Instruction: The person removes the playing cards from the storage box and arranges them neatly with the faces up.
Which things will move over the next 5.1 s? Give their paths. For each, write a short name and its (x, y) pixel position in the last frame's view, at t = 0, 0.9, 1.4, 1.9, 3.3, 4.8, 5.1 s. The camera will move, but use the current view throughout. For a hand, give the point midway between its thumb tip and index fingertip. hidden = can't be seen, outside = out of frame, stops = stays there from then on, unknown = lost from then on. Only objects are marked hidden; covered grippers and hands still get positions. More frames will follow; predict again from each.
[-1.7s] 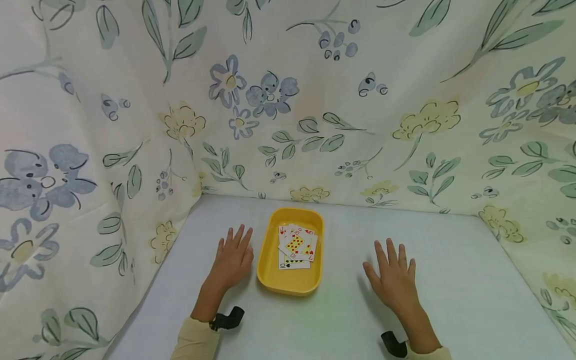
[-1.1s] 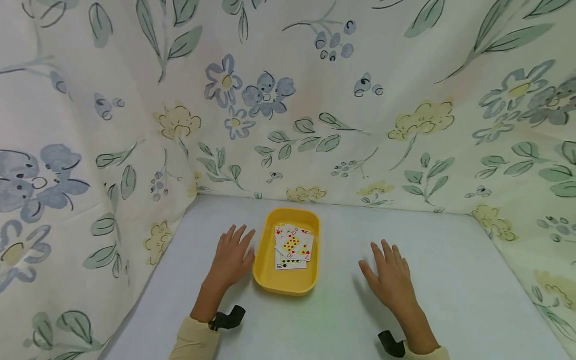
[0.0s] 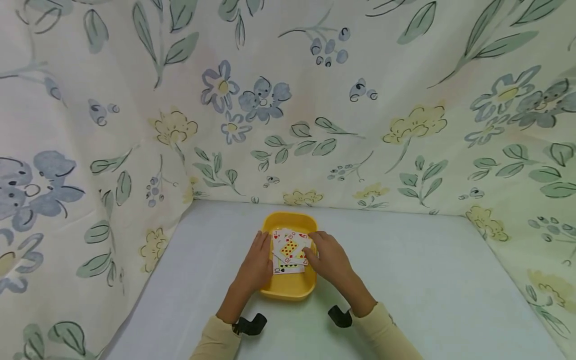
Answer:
ten of diamonds card: (289, 247) (287, 245) (285, 250) (285, 251) (294, 237) (335, 245) (333, 245)
right hand: (307, 245) (289, 250) (286, 252) (287, 252) (298, 231) (340, 242) (340, 240)

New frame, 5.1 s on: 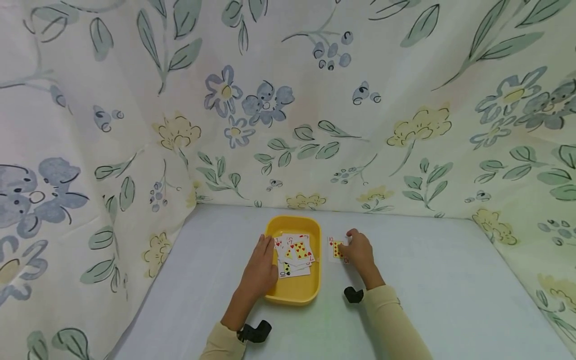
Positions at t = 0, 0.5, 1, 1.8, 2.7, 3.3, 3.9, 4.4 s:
seven of hearts card: (300, 249) (300, 249) (300, 249) (299, 252) (298, 254) (294, 245) (293, 239) (295, 240)
right hand: (344, 244) (343, 243) (329, 227) (296, 239) (296, 247) (295, 244) (295, 235) (295, 230)

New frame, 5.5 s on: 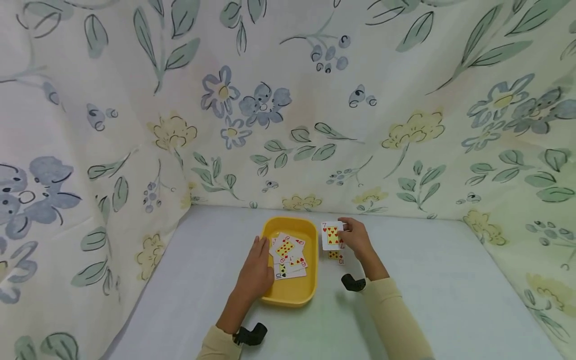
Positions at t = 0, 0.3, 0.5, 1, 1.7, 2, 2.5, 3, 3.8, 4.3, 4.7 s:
seven of hearts card: (332, 236) (347, 242) (354, 248) (358, 250) (359, 252) stops
right hand: (339, 227) (353, 235) (361, 240) (367, 245) (369, 244) (371, 241) (371, 237) (339, 223) (279, 243) (280, 254) (280, 256)

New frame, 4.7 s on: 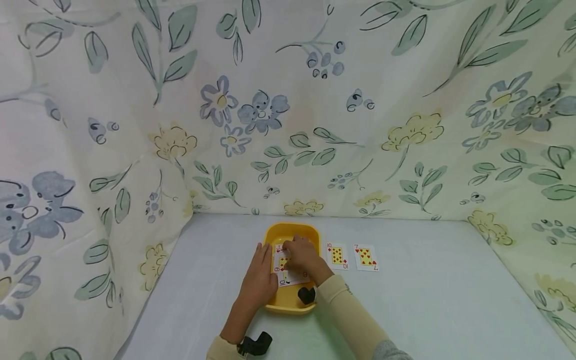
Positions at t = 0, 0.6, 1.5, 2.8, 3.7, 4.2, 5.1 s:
nine of diamonds card: (284, 262) (287, 263) (306, 248) (378, 252) (393, 258) (393, 258) hidden
right hand: (283, 262) (289, 258) (311, 243) (388, 250) (406, 258) (404, 260) (372, 243)

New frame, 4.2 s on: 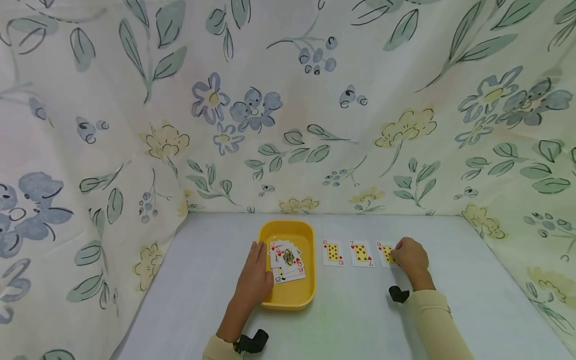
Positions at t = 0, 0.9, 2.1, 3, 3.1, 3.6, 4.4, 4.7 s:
queen of hearts card: (289, 257) (289, 257) (288, 258) (288, 258) (289, 256) (294, 249) (350, 241) (364, 245)
right hand: (399, 256) (367, 239) (289, 253) (285, 250) (285, 247) (295, 238) (356, 233) (371, 238)

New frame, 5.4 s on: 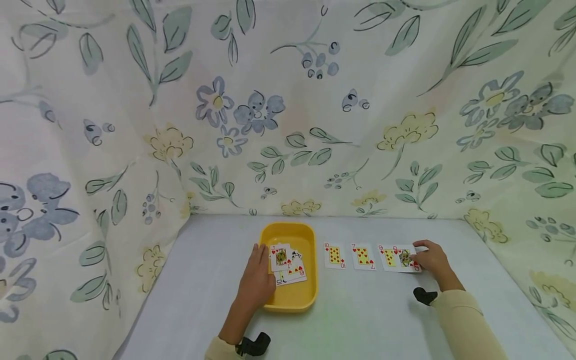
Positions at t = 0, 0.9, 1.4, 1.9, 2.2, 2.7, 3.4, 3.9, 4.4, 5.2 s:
jack of hearts card: (281, 257) (281, 257) (281, 257) (281, 257) (281, 257) (281, 257) (279, 258) (281, 258) (282, 249) (301, 239)
right hand: (416, 252) (425, 252) (422, 255) (402, 250) (361, 237) (306, 233) (280, 252) (278, 257) (280, 250) (301, 232)

